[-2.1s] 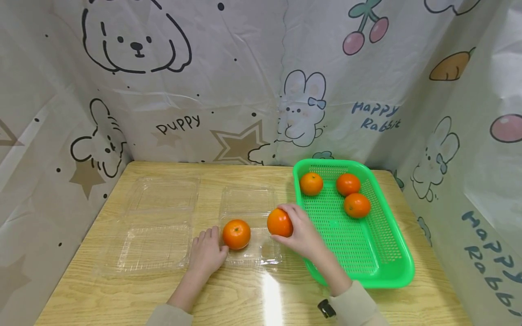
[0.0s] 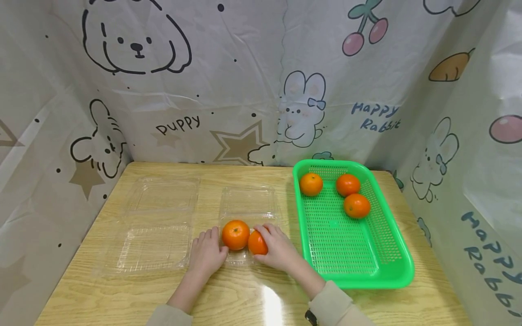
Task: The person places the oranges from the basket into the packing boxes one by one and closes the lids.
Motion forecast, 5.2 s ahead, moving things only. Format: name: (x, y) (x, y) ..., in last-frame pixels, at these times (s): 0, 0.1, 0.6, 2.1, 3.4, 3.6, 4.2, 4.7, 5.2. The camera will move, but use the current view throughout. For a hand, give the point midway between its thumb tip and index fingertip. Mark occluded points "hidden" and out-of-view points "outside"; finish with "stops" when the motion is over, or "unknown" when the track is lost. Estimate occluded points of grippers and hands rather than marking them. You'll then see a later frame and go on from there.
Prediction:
right hand: (249, 239) (248, 239) (248, 239) (246, 231) (258, 193) (257, 193) (262, 195) (264, 199) (265, 199)

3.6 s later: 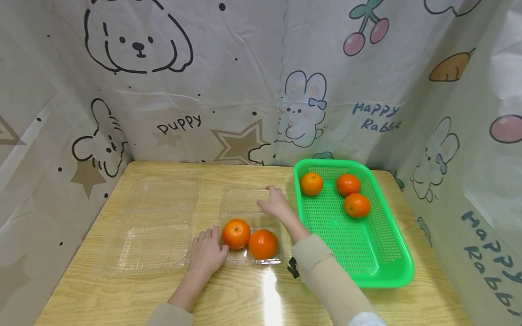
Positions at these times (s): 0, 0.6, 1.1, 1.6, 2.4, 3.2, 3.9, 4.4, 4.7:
right hand: (257, 192) (263, 195) (264, 199) (266, 198) (267, 188) (270, 176) (272, 175) (272, 178) (272, 181)

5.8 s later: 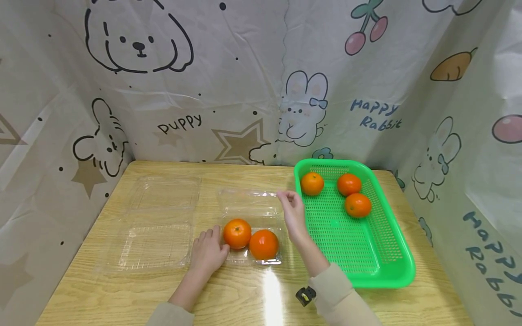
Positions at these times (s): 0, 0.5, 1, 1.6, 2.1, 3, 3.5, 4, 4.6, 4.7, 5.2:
clear plastic clamshell box: (251, 228) (251, 230) (251, 231) (250, 233) (251, 235) stops
left hand: (219, 234) (219, 234) (217, 221) (210, 202) (216, 201) (224, 215) (225, 220) (225, 226) (226, 234) (226, 236) (226, 240)
right hand: (275, 192) (274, 196) (274, 199) (274, 203) (274, 207) (272, 217) (271, 222) (269, 229) (269, 239) stops

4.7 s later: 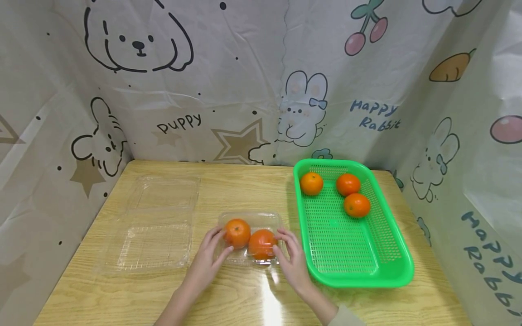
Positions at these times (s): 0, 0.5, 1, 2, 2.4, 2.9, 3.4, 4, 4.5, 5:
left hand: (226, 235) (225, 240) (225, 242) (219, 243) (214, 243) (214, 248) (218, 256) stops
right hand: (268, 239) (267, 242) (266, 245) (275, 244) (276, 245) (273, 256) stops

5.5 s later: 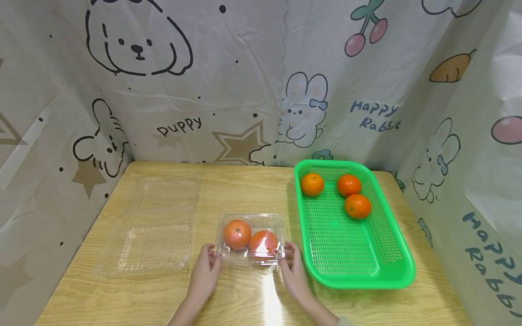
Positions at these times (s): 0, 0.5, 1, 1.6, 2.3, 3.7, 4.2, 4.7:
orange: (264, 244) (264, 244) (264, 244) (263, 245) (263, 240) (260, 219) (261, 211) (260, 203)
clear plastic clamshell box: (250, 239) (250, 239) (250, 239) (251, 238) (251, 233) (249, 215) (249, 207) (249, 198)
orange: (237, 235) (237, 235) (237, 235) (238, 234) (238, 229) (237, 210) (238, 202) (238, 196)
left hand: (214, 248) (216, 244) (227, 244) (232, 245) (233, 239) (234, 217) (235, 208) (236, 200)
right hand: (276, 246) (269, 243) (258, 244) (256, 245) (255, 240) (253, 219) (253, 211) (253, 203)

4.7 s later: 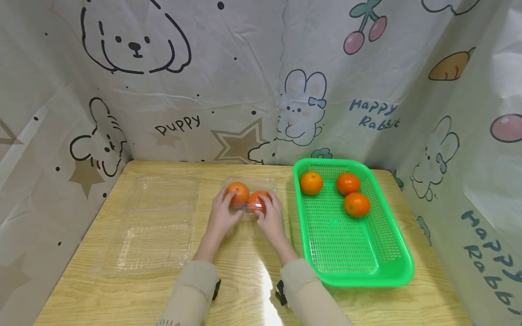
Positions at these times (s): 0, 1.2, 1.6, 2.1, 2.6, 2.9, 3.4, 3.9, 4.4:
orange: (259, 202) (260, 189) (260, 186) stops
clear plastic clamshell box: (249, 197) (250, 184) stops
orange: (237, 195) (239, 182) (240, 179) stops
left hand: (235, 199) (236, 186) (237, 184) unknown
right hand: (253, 202) (253, 189) (254, 186) (254, 184) (254, 183) (253, 184) (255, 184) (253, 187) (244, 192)

